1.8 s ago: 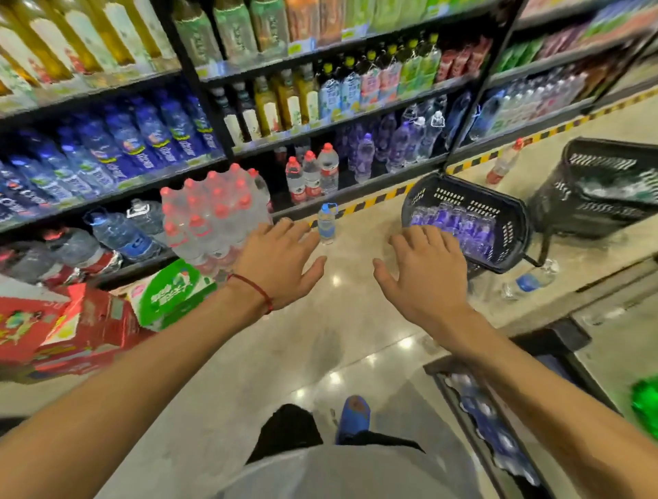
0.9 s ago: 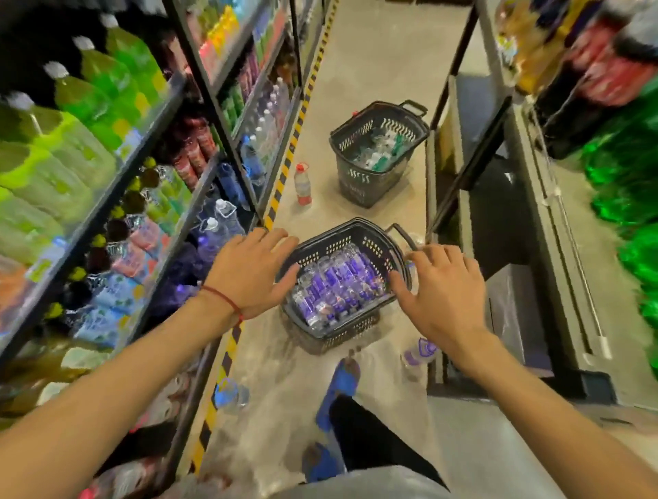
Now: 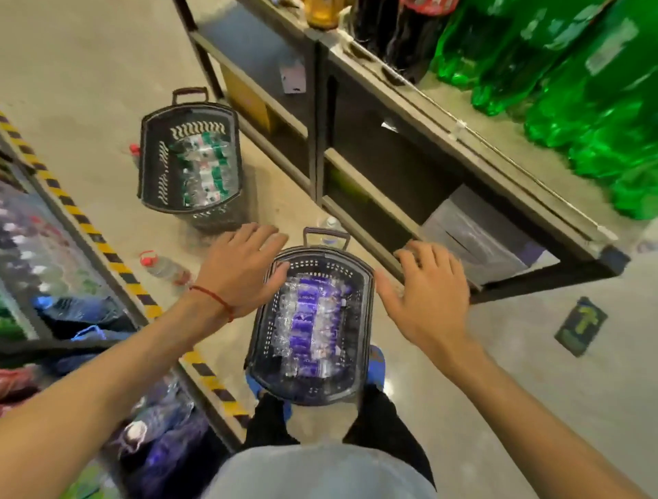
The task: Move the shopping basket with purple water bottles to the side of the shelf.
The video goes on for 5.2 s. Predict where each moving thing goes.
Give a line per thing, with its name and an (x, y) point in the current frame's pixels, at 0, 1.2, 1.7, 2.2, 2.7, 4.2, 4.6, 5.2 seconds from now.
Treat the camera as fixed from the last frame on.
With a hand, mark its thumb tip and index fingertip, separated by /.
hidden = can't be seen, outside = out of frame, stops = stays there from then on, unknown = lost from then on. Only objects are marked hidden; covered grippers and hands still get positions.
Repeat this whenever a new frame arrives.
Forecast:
black shopping basket with purple water bottles: (311, 325) (313, 317) (312, 317) (315, 329) (334, 380) outside outside outside
left hand: (283, 265)/(276, 244) (273, 302)/(260, 281) (274, 299)/(265, 278) (274, 309)/(267, 280) (295, 324)/(302, 286) outside outside outside
right hand: (382, 270)/(400, 257) (354, 315)/(372, 299) (354, 315)/(372, 296) (360, 325)/(379, 303) (400, 387)/(434, 364) outside outside outside

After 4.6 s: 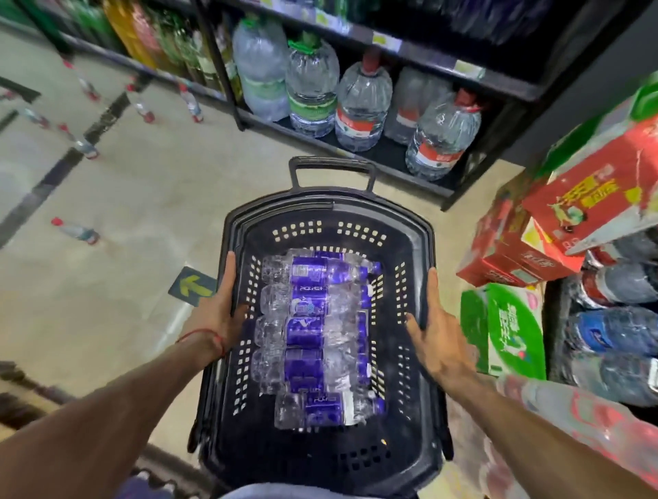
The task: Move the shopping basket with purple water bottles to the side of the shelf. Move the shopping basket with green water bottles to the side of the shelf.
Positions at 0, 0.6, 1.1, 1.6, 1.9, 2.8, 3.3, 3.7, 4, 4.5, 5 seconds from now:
black shopping basket with purple water bottles: (324, 340) (295, 243) (286, 202) (281, 200) (285, 206) (305, 204) (306, 200) (310, 196) stops
left hand: (242, 306)/(226, 250) (230, 163)/(227, 115) (234, 115)/(235, 78) (239, 123)/(243, 95) (251, 138)/(254, 113) (270, 144)/(274, 120) (277, 145)/(277, 121) (271, 121)/(281, 105) (263, 94)/(271, 93) (242, 13)/(269, 16) (281, 171)/(324, 167)
right hand: (410, 314)/(443, 268) (355, 193)/(385, 150) (337, 153)/(365, 119) (321, 157)/(345, 131) (321, 170)/(344, 150) (336, 176)/(357, 158) (340, 175)/(361, 156) (328, 162)/(339, 165) (304, 142)/(317, 147) (252, 80)/(275, 97) (258, 249)/(286, 291)

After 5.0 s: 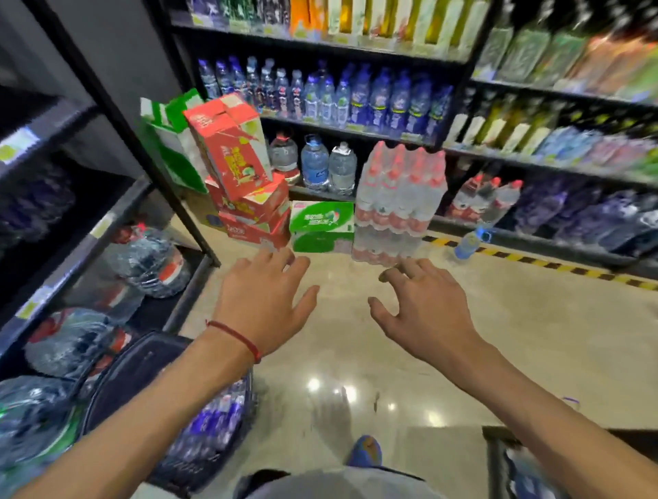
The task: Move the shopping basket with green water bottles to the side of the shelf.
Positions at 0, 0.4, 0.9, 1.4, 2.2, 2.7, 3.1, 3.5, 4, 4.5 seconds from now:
left hand: (315, 288)/(297, 271) (469, 222)/(446, 216) (600, 151)/(584, 152) outside outside outside outside outside outside outside
right hand: (371, 297)/(386, 286) (518, 247)/(530, 253) (642, 201)/(657, 211) outside outside outside outside outside outside outside

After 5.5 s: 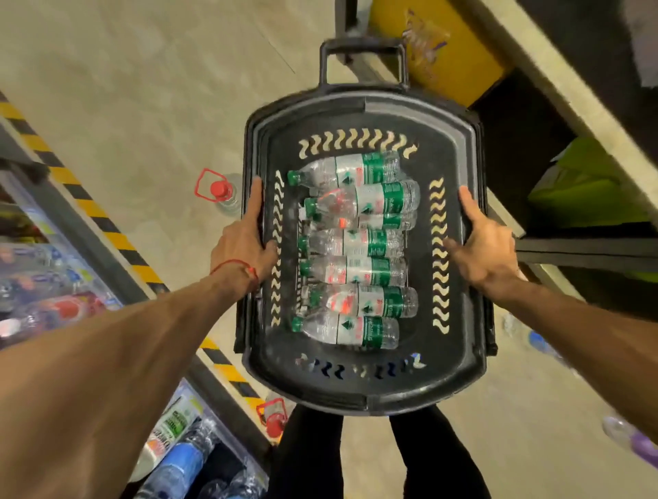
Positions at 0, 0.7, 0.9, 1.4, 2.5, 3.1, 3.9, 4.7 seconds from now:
dark shopping basket with green water bottles: (365, 250) (499, 496) outside outside outside outside outside outside
left hand: (271, 243)/(252, 175) (389, 406)/(449, 273) (503, 495)/(657, 385) outside outside unknown
right hand: (443, 239)/(470, 182) outside outside outside outside outside outside outside

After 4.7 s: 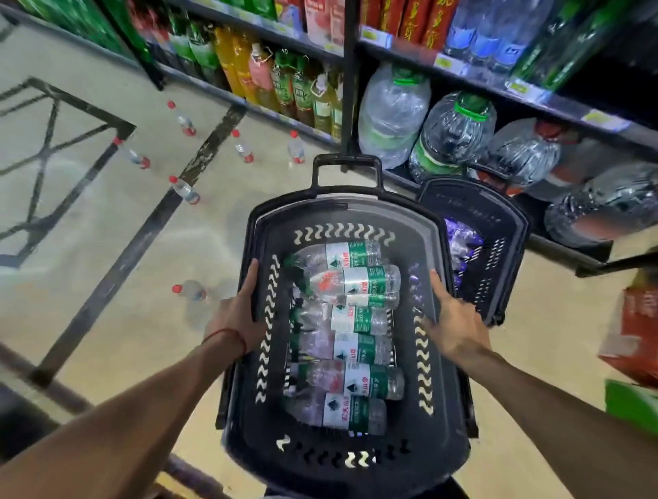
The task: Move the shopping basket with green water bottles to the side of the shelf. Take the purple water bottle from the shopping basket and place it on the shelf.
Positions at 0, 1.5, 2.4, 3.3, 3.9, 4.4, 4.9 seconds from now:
dark shopping basket with green water bottles: (347, 342) (331, 212) (340, 211) (333, 203) stops
left hand: (261, 315)/(253, 254) (291, 180)/(302, 146) (306, 187)/(307, 162) (323, 158)/(326, 155) (410, 234)/(417, 205) (566, 334)/(574, 291) (644, 222)/(630, 194)
right hand: (425, 321)/(436, 266) (373, 212)/(392, 189) (378, 227)/(386, 205) (393, 206)/(410, 209) (465, 330)/(500, 322) outside outside

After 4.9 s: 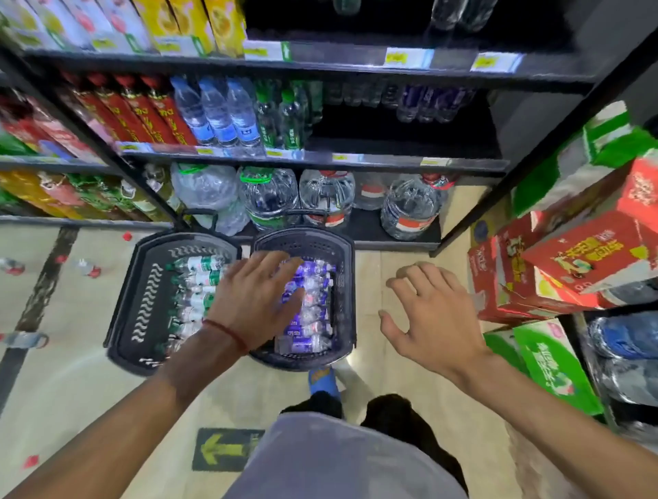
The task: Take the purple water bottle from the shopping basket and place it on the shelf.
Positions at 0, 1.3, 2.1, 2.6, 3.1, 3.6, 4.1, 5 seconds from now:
purple-label water bottle: (304, 328) (304, 328) (304, 328) (301, 321) (325, 304) (337, 298) (336, 301) (355, 286)
purple-label water bottle: (306, 312) (306, 312) (306, 312) (306, 312) (306, 312) (306, 312) (297, 304) (308, 291)
left hand: (297, 290)/(293, 264) (262, 252)/(255, 241) (271, 299)/(272, 290) (264, 310)/(265, 303) (278, 309)/(281, 302) (293, 309)/(290, 292) (296, 314)/(291, 295) (321, 299)/(307, 293)
right hand: (385, 312)/(398, 291) (328, 246)/(336, 240) (297, 311)/(306, 322) (298, 306)/(307, 321) (312, 309)/(318, 298) (324, 303)/(332, 293) (323, 306)/(331, 293) (341, 291)/(351, 280)

